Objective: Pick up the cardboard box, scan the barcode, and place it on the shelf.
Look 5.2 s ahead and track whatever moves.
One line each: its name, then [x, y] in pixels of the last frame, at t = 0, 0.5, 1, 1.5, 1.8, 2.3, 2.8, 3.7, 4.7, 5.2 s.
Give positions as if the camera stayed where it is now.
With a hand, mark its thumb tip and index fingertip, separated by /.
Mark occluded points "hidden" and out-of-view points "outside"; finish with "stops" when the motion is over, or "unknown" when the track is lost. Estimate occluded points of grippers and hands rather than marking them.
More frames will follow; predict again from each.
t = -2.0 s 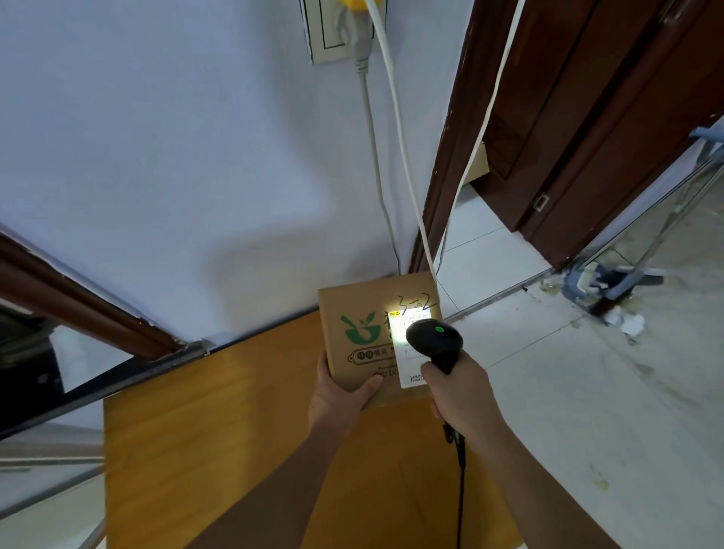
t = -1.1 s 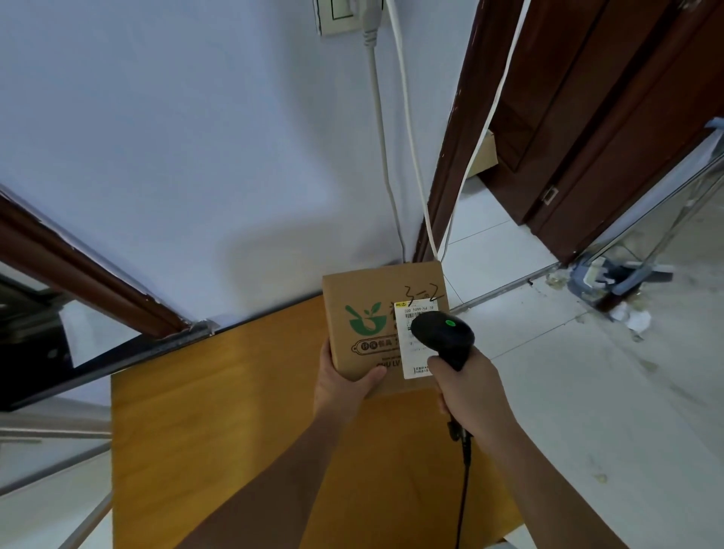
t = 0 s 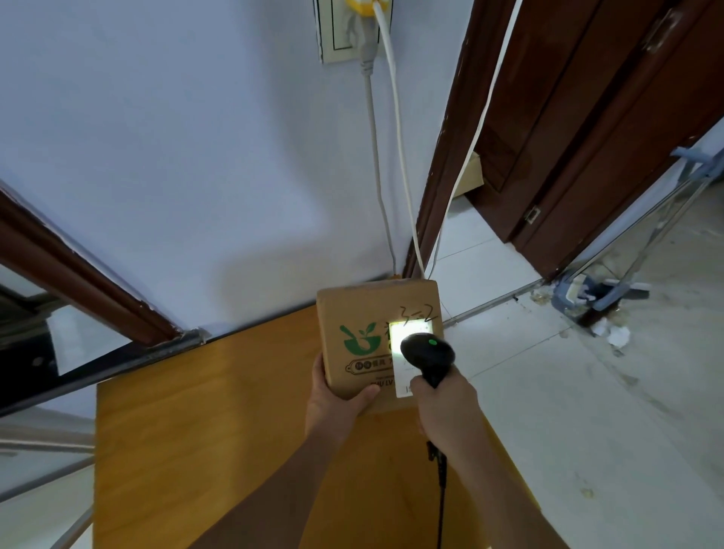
cardboard box with green logo: [379, 345] [381, 348] [382, 353] [382, 353] [382, 353] [385, 352] [379, 364] outside hidden hidden
black corded barcode scanner: [430, 357] [429, 358] [438, 387] [437, 383] [434, 378] [446, 352] [448, 362] outside hidden hidden
left hand: [377, 387]/[322, 350] [378, 392]/[322, 352] [380, 400]/[325, 355] [379, 401]/[325, 358] [381, 402]/[326, 357] [379, 417]/[328, 361] [356, 385]/[328, 374] outside unknown
right hand: [416, 381]/[419, 381] [417, 387]/[420, 389] [425, 421]/[428, 416] [423, 418]/[426, 413] [419, 410]/[423, 410] [429, 375]/[439, 354] [432, 393]/[434, 381] outside unknown

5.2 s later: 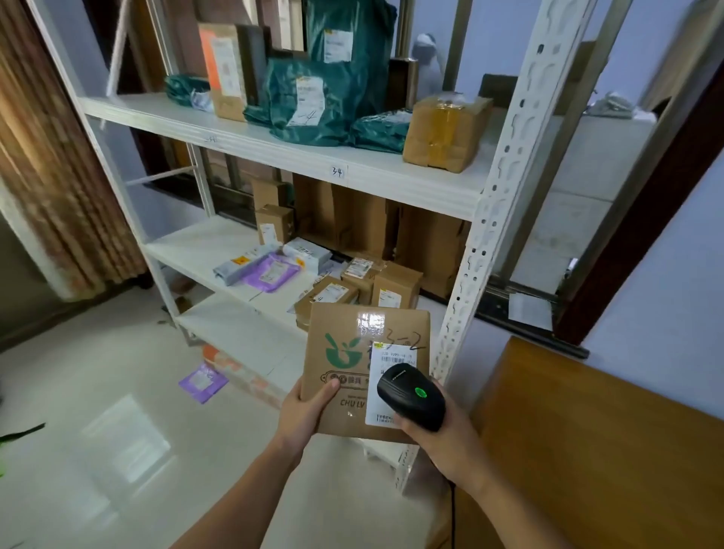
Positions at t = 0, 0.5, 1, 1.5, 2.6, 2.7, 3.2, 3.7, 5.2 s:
cardboard box with green logo: [365, 372] [367, 331] [374, 314] [372, 315] [375, 314] [374, 313] [381, 310] [380, 310] [375, 307]
black corded barcode scanner: [413, 397] [399, 339] [401, 312] [384, 311] [373, 335] [372, 335] [374, 336] [385, 347] [541, 409]
left hand: [340, 385]/[333, 377] [346, 336]/[340, 331] [358, 314]/[352, 316] [353, 315]/[348, 310] [348, 329]/[342, 320] [350, 327]/[341, 318] [360, 324]/[344, 314] [350, 321]/[347, 311] [480, 398]/[470, 384]
right hand: [392, 421]/[402, 380] [382, 353]/[395, 330] [386, 312]/[395, 312] [366, 311]/[383, 314] [361, 347]/[372, 332] [359, 346]/[371, 332] [361, 346]/[384, 330] [372, 355]/[397, 345] [534, 412]/[540, 413]

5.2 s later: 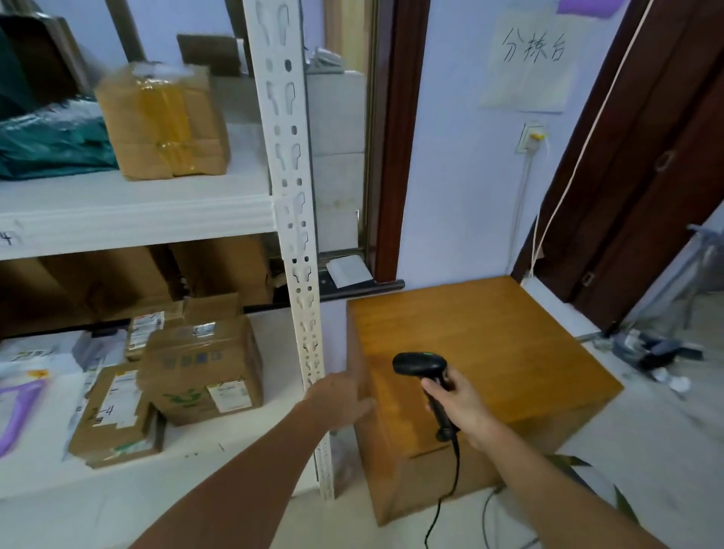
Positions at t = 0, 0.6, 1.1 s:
black corded barcode scanner: [425, 371] [416, 371] [406, 379]
left hand: [376, 398]/[356, 387] [383, 390]/[376, 387] [375, 391]/[362, 385]
right hand: [424, 380]/[426, 374] [418, 377]/[421, 384] [407, 381]/[411, 393]

